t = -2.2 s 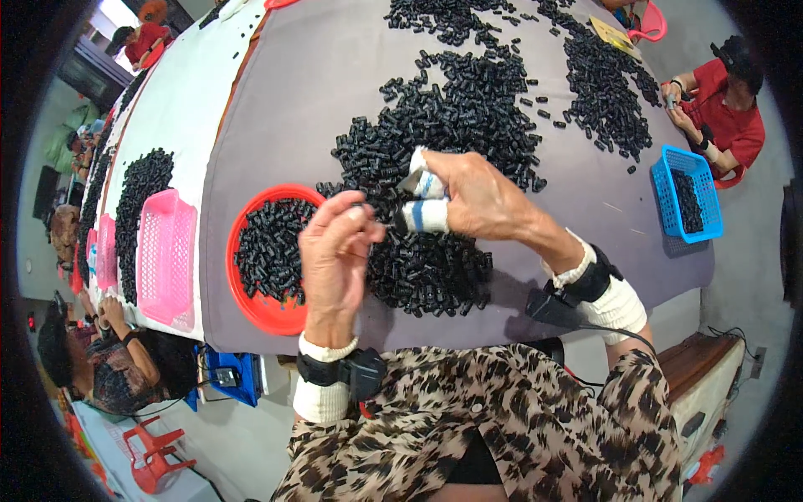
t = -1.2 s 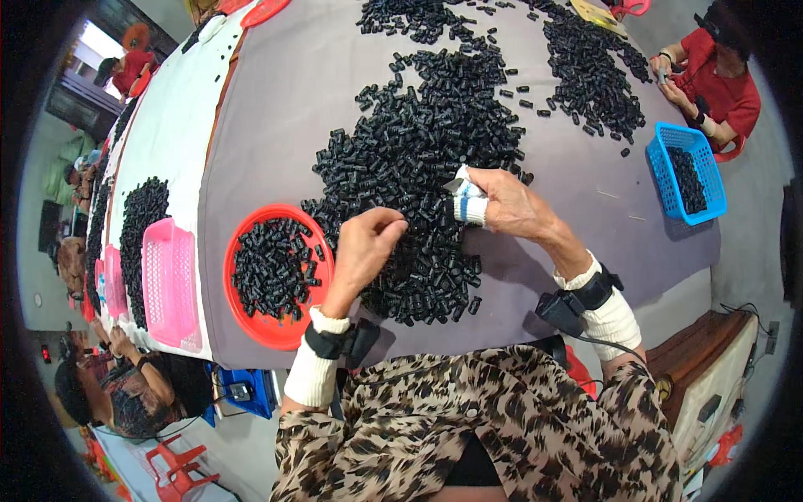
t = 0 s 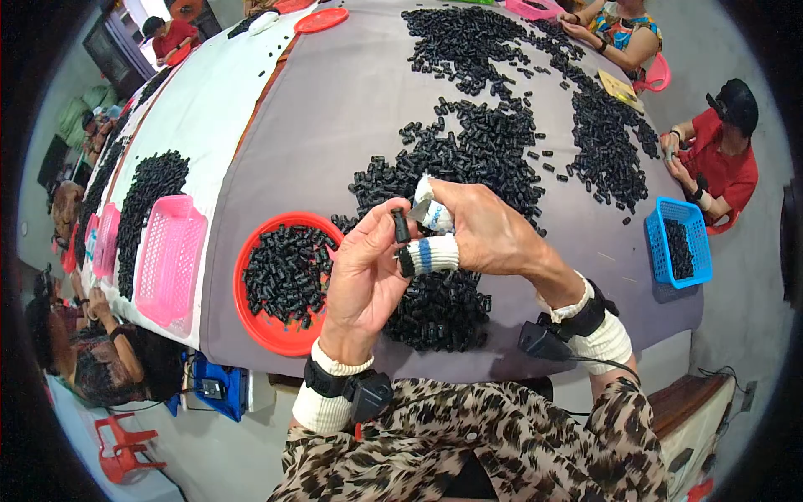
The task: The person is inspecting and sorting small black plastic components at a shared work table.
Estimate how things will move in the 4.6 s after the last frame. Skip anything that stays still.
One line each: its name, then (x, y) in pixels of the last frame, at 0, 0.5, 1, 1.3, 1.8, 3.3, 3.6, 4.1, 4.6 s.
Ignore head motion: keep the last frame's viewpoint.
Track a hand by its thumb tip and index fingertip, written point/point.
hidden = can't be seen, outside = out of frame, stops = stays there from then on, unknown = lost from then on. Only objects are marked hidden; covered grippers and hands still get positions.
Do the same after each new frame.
small trimming knife with white-wrapped handle: (430, 215) (431, 223) (429, 230) (434, 230) (448, 220) (439, 230) (439, 233) (441, 239) (442, 239)
small black plastic component: (400, 226) (414, 238) (416, 238) (417, 236) (419, 236) (426, 245) (426, 246) (429, 251) (430, 251)
left hand: (375, 216)/(396, 198) (391, 223)/(409, 207) (396, 229)/(415, 211) (398, 229)/(418, 211) (398, 228)/(411, 214) (410, 225)/(421, 212) (412, 227)/(422, 213) (414, 230)/(428, 219) (412, 234)/(425, 220)
right hand: (403, 260)/(423, 218) (409, 265)/(434, 227) (411, 260)/(440, 229) (416, 265)/(435, 228) (420, 264)/(442, 226) (421, 272)/(432, 239) (420, 269)/(438, 246) (420, 272)/(442, 250) (423, 271)/(446, 248)

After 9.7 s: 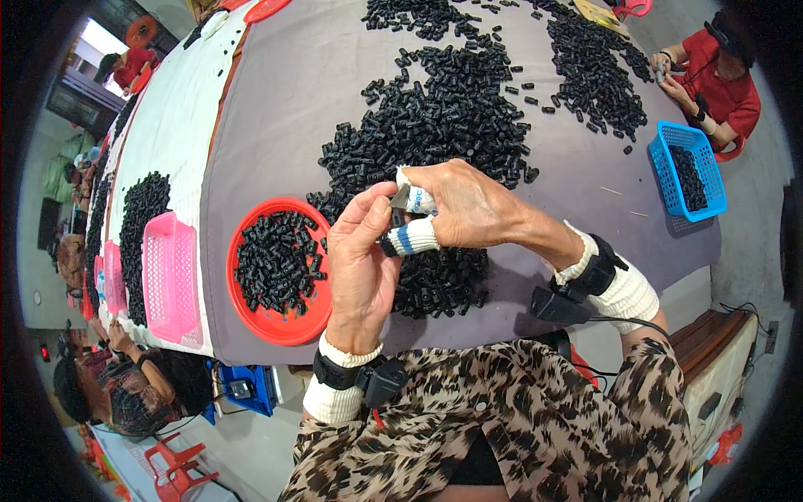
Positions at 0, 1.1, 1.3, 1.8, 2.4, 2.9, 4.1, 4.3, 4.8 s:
small trimming knife with white-wrapped handle: (413, 198) (441, 164) (459, 166) (485, 175) (370, 175) (344, 170) (403, 155) (399, 175) (401, 158)
small black plastic component: hidden hidden hidden hidden (335, 200) (311, 194) (370, 192) (368, 188) (359, 190)
left hand: (378, 200)/(387, 184) (253, 257)/(253, 247) (270, 245)/(266, 233) (434, 225)/(432, 214) (308, 197)/(321, 175) (286, 197)/(301, 168) (355, 198)/(362, 174) (347, 184)/(358, 157) (334, 190)/(350, 162)
right hand: (395, 243)/(416, 204) (439, 181)/(447, 177) (455, 183)/(468, 182) (480, 189)/(490, 189) (347, 221)/(367, 189) (320, 218)/(345, 185) (377, 186)/(380, 160) (377, 206)/(374, 162) (370, 205)/(385, 160)

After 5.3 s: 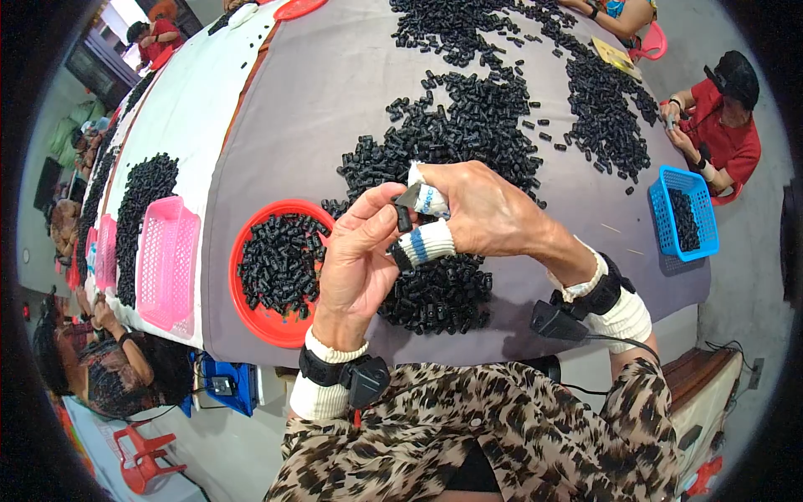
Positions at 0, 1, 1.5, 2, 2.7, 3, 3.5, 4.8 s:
small trimming knife with white-wrapped handle: (420, 198) (423, 205) (430, 220) (431, 206) (430, 213) (431, 215) (440, 212) (429, 212)
small black plastic component: (403, 216) (411, 220) (415, 226) (415, 225) (417, 228) (419, 230) (416, 224) hidden
left hand: (382, 207)/(395, 184) (393, 209)/(407, 186) (398, 217)/(411, 193) stops
right hand: (404, 252)/(426, 206) (410, 250)/(430, 209) (417, 252)/(432, 218) (417, 258)/(431, 215) (418, 253)/(434, 216) (421, 249)/(433, 221) (419, 257)/(431, 223) (420, 256)/(436, 228)

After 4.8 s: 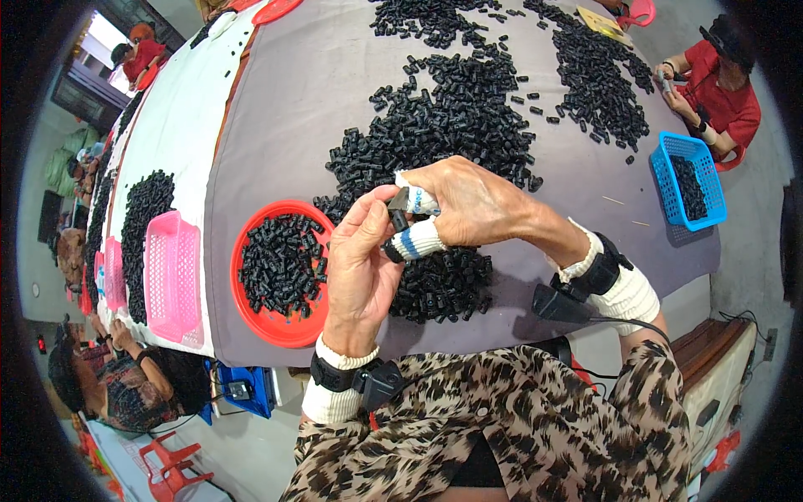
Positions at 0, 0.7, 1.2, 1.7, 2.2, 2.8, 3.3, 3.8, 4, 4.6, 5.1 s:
small trimming knife with white-wrapped handle: (412, 200) (429, 159) (452, 169) (462, 173) (394, 167) (363, 167) (379, 164) (399, 166) (395, 171) (413, 156) (388, 185)
small black plastic component: hidden hidden hidden hidden (343, 185) (322, 196) (334, 190) (356, 196) (357, 204) (356, 207) (368, 206)
right hand: (405, 246)/(422, 215) (430, 179)/(447, 176) (451, 186)/(466, 185) (462, 188)/(468, 187) (380, 198)/(395, 184) (343, 212)/(359, 184) (356, 197)/(362, 174) (370, 205)/(377, 176) (367, 206)/(385, 185) (382, 199)/(391, 171) (369, 245)/(395, 197)

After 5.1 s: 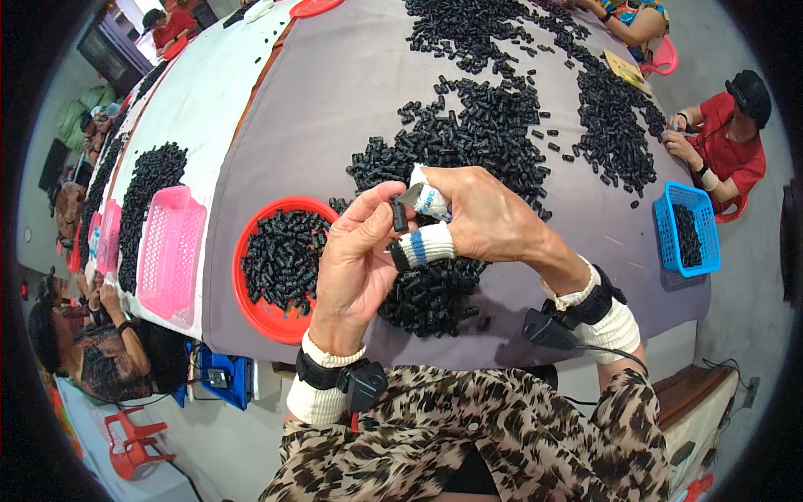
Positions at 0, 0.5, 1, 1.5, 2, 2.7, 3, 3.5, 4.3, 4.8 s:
small trimming knife with white-wrapped handle: (422, 198) (423, 206) (425, 214) (438, 204) (437, 203) (430, 210) stops
small black plastic component: (399, 215) (404, 220) (410, 224) (409, 218) (420, 218) (415, 226) stops
left hand: (379, 206)/(395, 182) (385, 210)/(399, 187) (392, 212)/(401, 193) (386, 209)/(404, 189) (400, 208)/(408, 191) (392, 206)/(410, 193) (391, 207)/(409, 194) (401, 215)/(410, 197) (405, 213)/(413, 197) (397, 207)/(412, 197)
right hand: (398, 252)/(423, 210) (403, 252)/(427, 215) (408, 247)/(431, 225) (411, 245)/(432, 220) (412, 248)/(434, 215) (413, 253)/(439, 223) stops

